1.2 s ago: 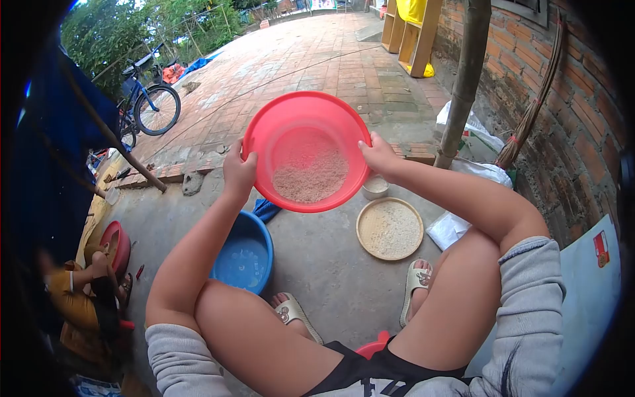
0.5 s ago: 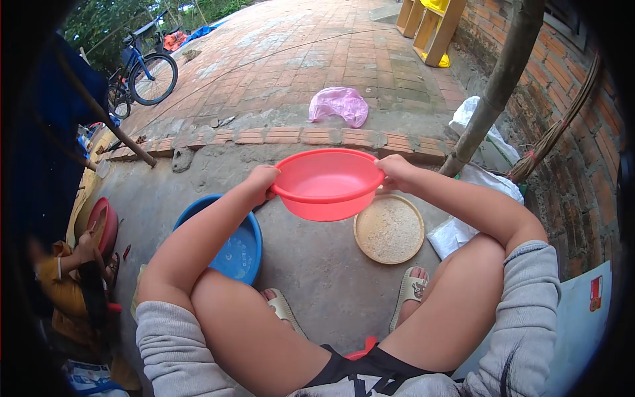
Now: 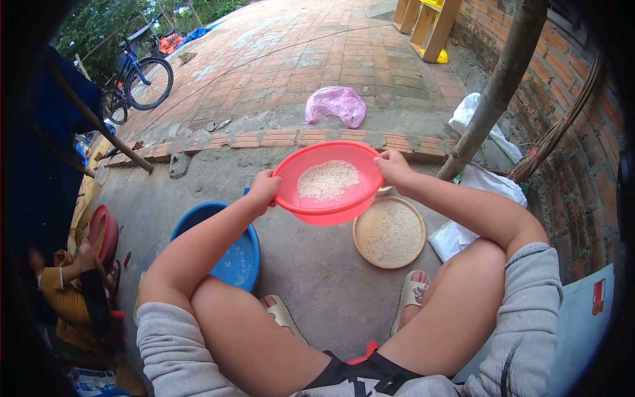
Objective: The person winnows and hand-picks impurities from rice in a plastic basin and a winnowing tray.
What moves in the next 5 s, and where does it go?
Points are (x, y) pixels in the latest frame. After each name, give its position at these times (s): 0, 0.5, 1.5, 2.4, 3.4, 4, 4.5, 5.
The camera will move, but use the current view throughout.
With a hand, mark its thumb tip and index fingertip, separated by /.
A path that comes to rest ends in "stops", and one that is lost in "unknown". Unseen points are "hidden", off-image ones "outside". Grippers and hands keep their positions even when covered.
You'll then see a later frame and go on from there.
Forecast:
red plastic basin with rice: (327, 183) (318, 144) (319, 174) (322, 164) (303, 180) (287, 192) (297, 161) (299, 164)
left hand: (282, 186)/(286, 185) (259, 148)/(253, 133) (267, 165)/(274, 162) (275, 159)/(275, 153) (252, 182)/(256, 178) (244, 189)/(246, 183) (239, 161)/(237, 160) (239, 167)/(235, 165)
right hand: (376, 157)/(375, 161) (381, 128)/(382, 119) (371, 161)/(370, 160) (369, 146)/(365, 149) (352, 164)/(351, 163) (342, 175)/(342, 183) (367, 140)/(366, 148) (367, 136)/(364, 141)

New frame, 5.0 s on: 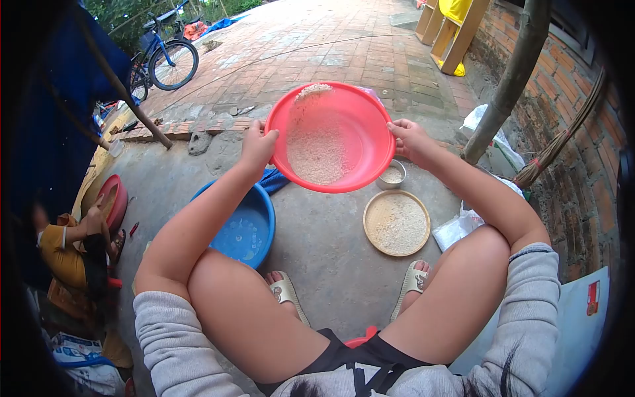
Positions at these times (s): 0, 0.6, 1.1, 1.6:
red plastic basin with rice: (330, 137) (332, 156) (333, 136) (337, 134)
right hand: (389, 121)/(386, 125) (385, 135)/(380, 140) (394, 120)/(388, 123) (387, 122)/(383, 126)

